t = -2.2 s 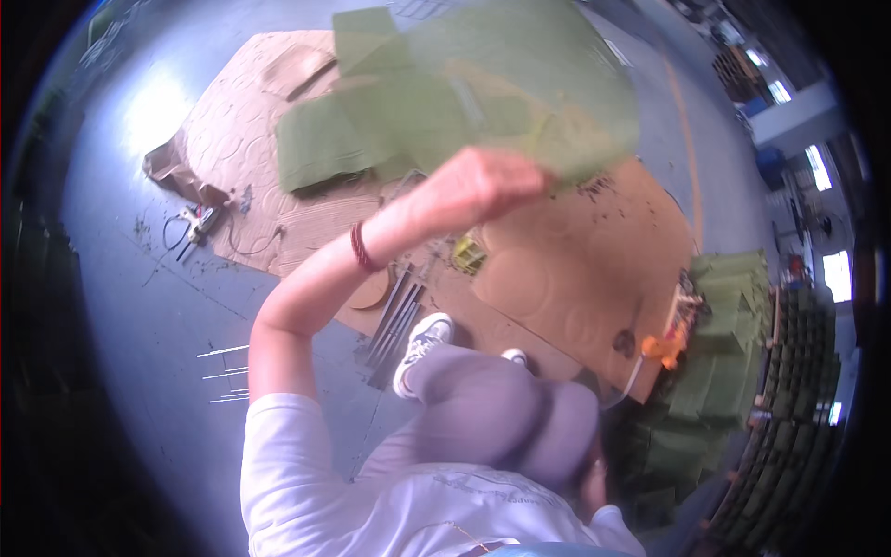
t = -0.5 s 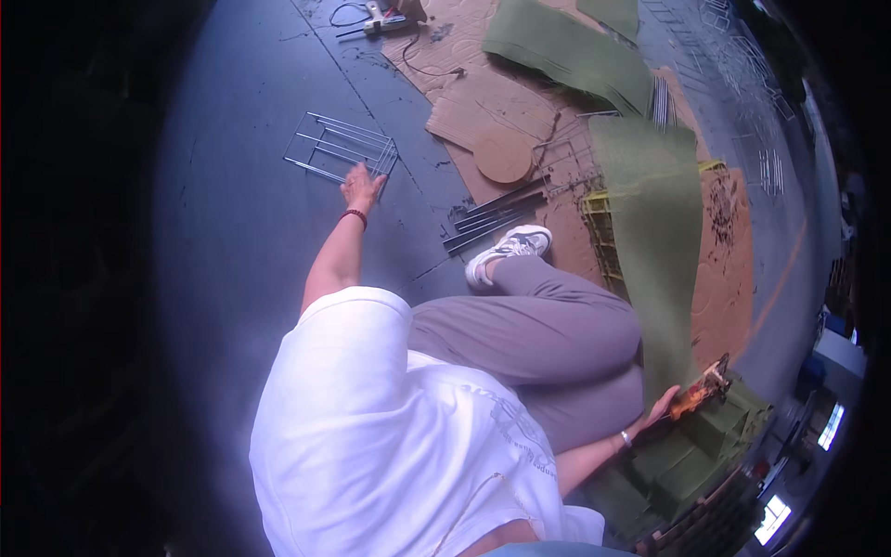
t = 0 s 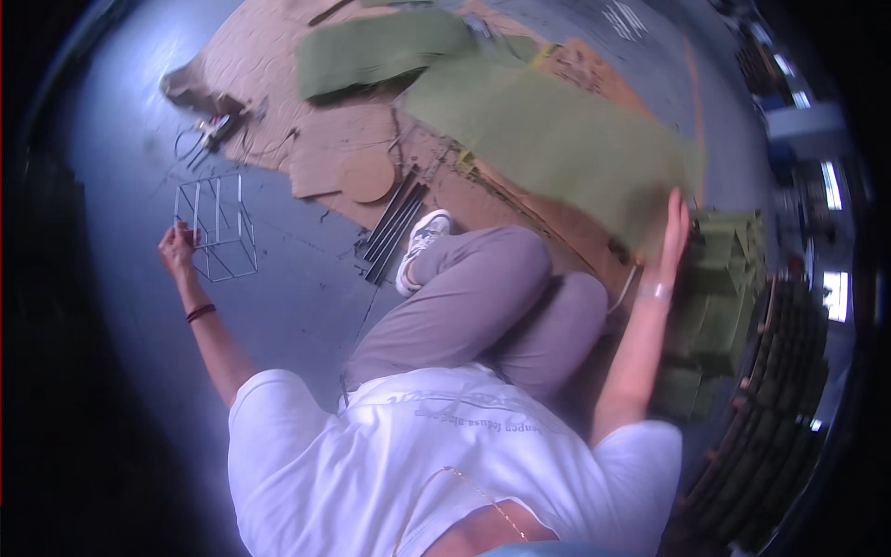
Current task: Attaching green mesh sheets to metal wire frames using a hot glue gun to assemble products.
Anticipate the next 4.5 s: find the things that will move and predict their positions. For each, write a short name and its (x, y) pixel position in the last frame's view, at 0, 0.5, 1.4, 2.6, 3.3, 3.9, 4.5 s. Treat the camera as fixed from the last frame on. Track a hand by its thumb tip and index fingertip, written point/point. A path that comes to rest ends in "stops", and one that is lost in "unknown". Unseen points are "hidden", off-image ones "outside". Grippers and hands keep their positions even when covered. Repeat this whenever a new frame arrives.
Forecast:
green mesh sheet: (557, 139) (797, 194) (679, 148) (620, 160) (690, 103) (620, 145) (620, 158)
metal wire frame: (216, 227) (584, 97) (601, 181) stops
left hand: (179, 220)/(188, 221) (568, 122)/(584, 106) (656, 53)/(642, 95) (566, 115)/(560, 121) (646, 34)/(642, 41) (571, 73)/(571, 80) (574, 76)/(570, 86)
right hand: (673, 196)/(673, 184) (817, 230)/(816, 224) (721, 220)/(725, 207) (668, 190)/(666, 187) (728, 147)/(719, 143) (676, 205)/(668, 200) (662, 233)/(656, 248)

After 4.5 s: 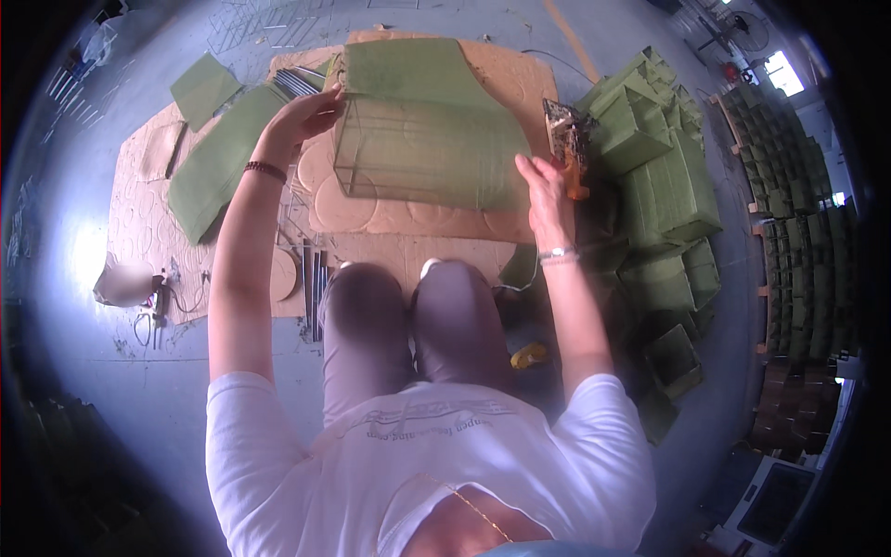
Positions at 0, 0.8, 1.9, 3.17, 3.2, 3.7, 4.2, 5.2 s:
left hand: (337, 88)/(344, 97) (328, 66)/(340, 83) (328, 155)/(329, 157) (340, 89)/(339, 93) (347, 88)/(347, 91) (337, 88)/(341, 102) (332, 114)/(333, 106) (326, 137)/(325, 123)
right hand: (518, 157)/(524, 175) (506, 177)/(515, 186) (518, 167)/(523, 166) (509, 170)/(512, 169) (513, 172)/(516, 171) (517, 174)/(519, 174) (534, 153)/(524, 161) (529, 141)/(533, 138)

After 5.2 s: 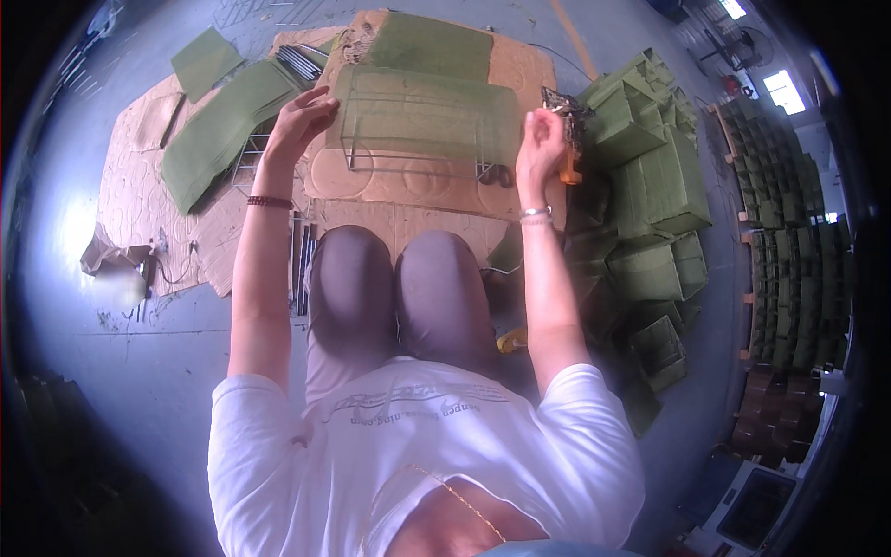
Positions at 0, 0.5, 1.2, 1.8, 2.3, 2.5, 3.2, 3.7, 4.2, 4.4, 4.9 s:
orange hot glue gun: (569, 156) (569, 156) (569, 156) (569, 156) (569, 156) (569, 156) (569, 156) (569, 156) (569, 156) (562, 156) (596, 162)
left hand: (329, 101)/(328, 89) (326, 103)/(326, 91) (253, 176)/(251, 166) (410, 139)/(403, 89) (292, 134)/(312, 138) (325, 106)/(338, 112) (286, 172)/(270, 158) (429, 153)/(427, 104) (424, 154)/(427, 103) (421, 154)/(422, 104) (420, 141)/(419, 96)
right hand: (527, 117)/(531, 115) (449, 153)/(446, 122) stops

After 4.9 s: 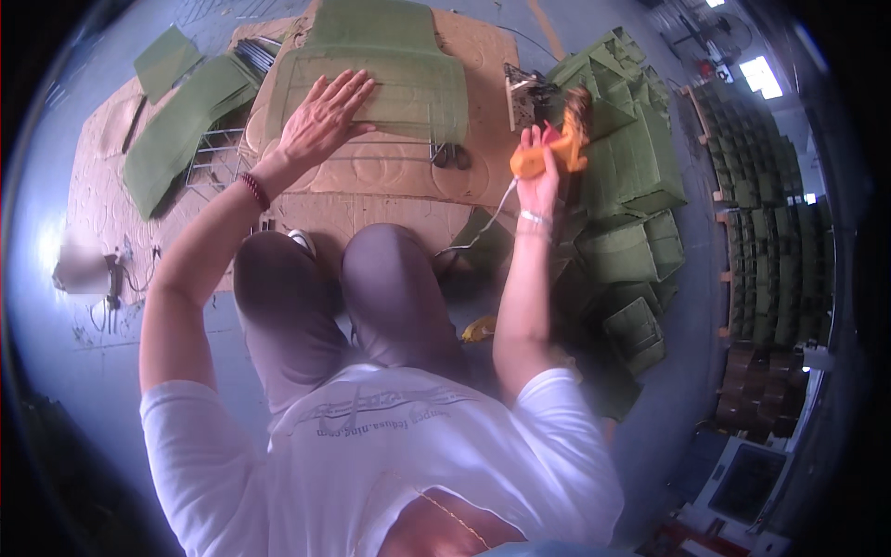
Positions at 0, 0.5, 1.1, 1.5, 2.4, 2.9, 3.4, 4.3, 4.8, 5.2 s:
green mesh sheet: (373, 72) (377, 64) (382, 54) hidden hidden hidden hidden hidden hidden (368, 48)
orange hot glue gun: (562, 141) (542, 176) (451, 194) (422, 176) (400, 172) (384, 173) (364, 169) (367, 169) (386, 172) (398, 173)
right hand: (553, 148)/(547, 132) (554, 191)/(553, 159) (435, 210)/(432, 192) (408, 196)/(410, 190) (388, 191)/(393, 184) (376, 192)/(379, 185) (355, 189)/(360, 182) (359, 188)/(364, 181) (374, 189)/(379, 180) (386, 189)/(389, 181)

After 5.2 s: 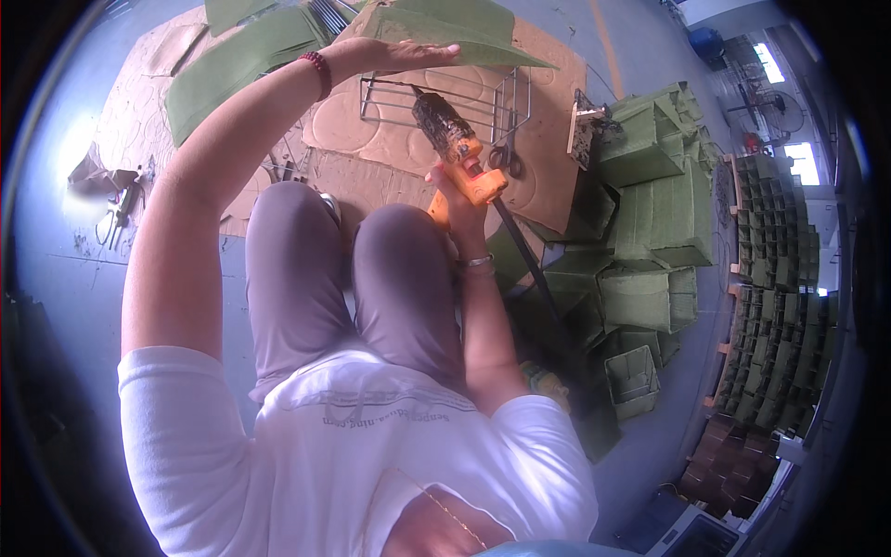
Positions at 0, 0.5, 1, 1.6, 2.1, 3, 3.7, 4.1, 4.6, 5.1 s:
orange hot glue gun: (459, 156) (472, 162) (480, 163) (498, 173) (481, 166) (511, 182) (514, 185) (525, 191) (536, 198) (537, 198)
right hand: (434, 172)/(438, 166) (446, 175)/(451, 171) (453, 175)/(458, 170) (471, 180)/(473, 178) (455, 177)/(460, 174) (483, 186)/(484, 185) (488, 187)/(489, 185) (500, 191)/(501, 188) (511, 196)/(512, 193) (512, 196)/(512, 192)

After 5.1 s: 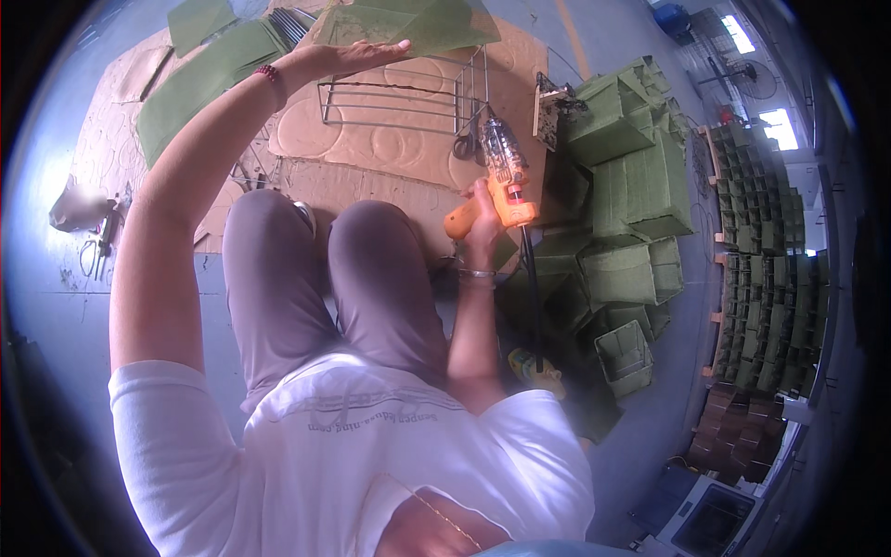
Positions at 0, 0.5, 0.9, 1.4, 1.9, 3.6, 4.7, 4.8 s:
orange hot glue gun: (505, 182) (498, 181) (489, 175) (482, 175) (504, 183) (443, 156) (425, 147) (423, 149)
right hand: (480, 183)/(480, 180) (476, 181)/(477, 182) (467, 179)/(468, 178) (459, 179)/(459, 178) (482, 183)/(480, 183) (421, 170)/(423, 172) (403, 166)/(408, 166) (388, 164)/(392, 164)

